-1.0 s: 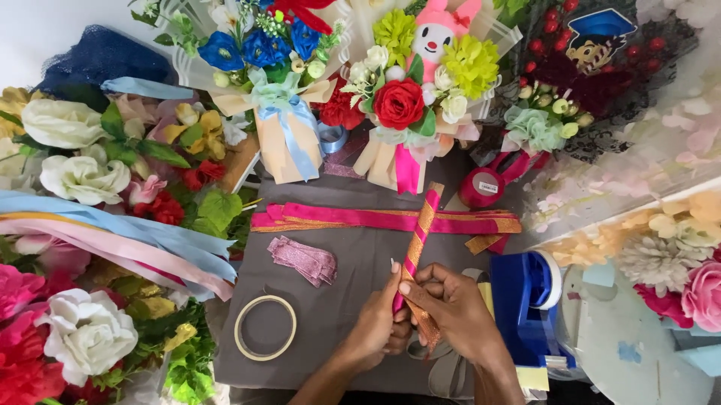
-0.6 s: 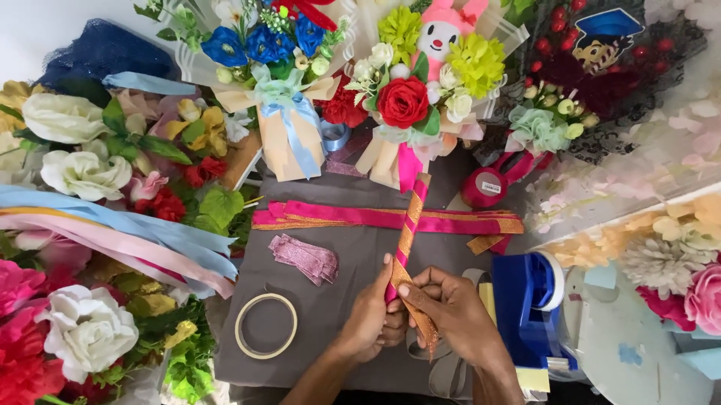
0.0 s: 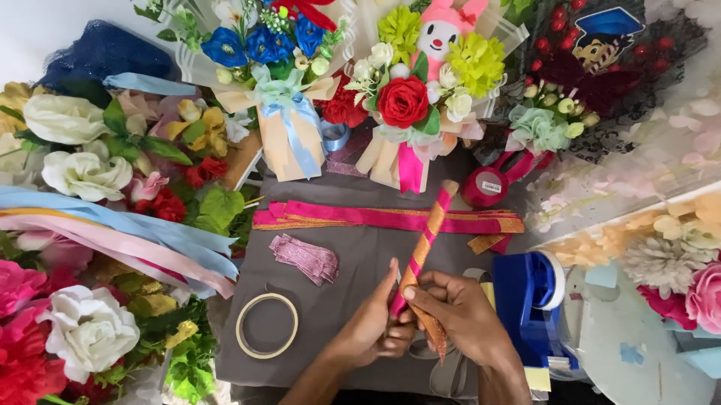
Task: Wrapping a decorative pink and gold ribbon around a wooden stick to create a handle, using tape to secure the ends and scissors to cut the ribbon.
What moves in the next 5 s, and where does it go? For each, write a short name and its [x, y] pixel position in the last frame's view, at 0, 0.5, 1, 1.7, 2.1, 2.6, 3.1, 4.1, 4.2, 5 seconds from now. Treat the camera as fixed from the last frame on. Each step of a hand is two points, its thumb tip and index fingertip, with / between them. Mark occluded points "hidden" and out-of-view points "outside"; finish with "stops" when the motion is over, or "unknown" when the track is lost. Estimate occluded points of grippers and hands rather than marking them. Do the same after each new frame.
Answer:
stick wrapped in pink and gold ribbon: [422, 247] [424, 244] [408, 233] [426, 242] [423, 239] [415, 231] [426, 241] [413, 228] [413, 228] [407, 244]
left hand: [392, 260]/[399, 319] [401, 265]/[398, 315] [389, 255]/[385, 307] [399, 266]/[408, 320] [400, 268]/[397, 316] [392, 256]/[389, 308] [394, 266]/[409, 322] [381, 264]/[393, 307] [381, 265]/[392, 312] [409, 296]/[406, 301]
right hand: [408, 292]/[401, 292] [406, 287]/[406, 292] [405, 291]/[406, 301] [412, 293]/[411, 294] [407, 289]/[408, 293] [405, 291]/[408, 290] [409, 290]/[409, 299] [401, 291]/[406, 292] [401, 293]/[398, 281] [405, 312]/[412, 318]

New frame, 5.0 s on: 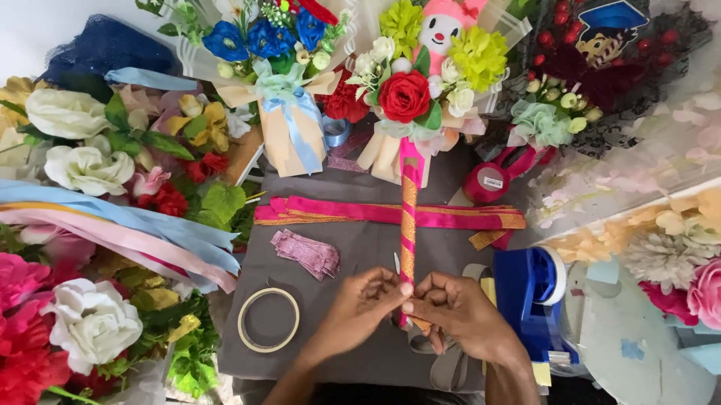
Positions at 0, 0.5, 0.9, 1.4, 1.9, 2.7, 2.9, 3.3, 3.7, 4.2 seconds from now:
stick wrapped in pink and gold ribbon: [408, 239] [368, 232] [356, 238] [353, 248] [348, 253] [348, 262] [348, 264] [336, 269] [344, 279] [331, 279]
left hand: [409, 290]/[407, 295] [394, 277]/[394, 288] [388, 278]/[391, 288] [389, 277]/[395, 288] [391, 273]/[397, 288] [404, 291]/[404, 289] [410, 298]/[403, 291] [406, 298]/[398, 290] [418, 307]/[411, 296] [409, 301]/[406, 297]
right hand: [405, 306]/[412, 311] [412, 289]/[409, 291] [410, 286]/[410, 298] [408, 293]/[413, 303] [410, 291]/[414, 303] [412, 294]/[416, 304] [412, 297]/[415, 306] [408, 303]/[410, 308] [418, 316]/[423, 309] [492, 404]/outside

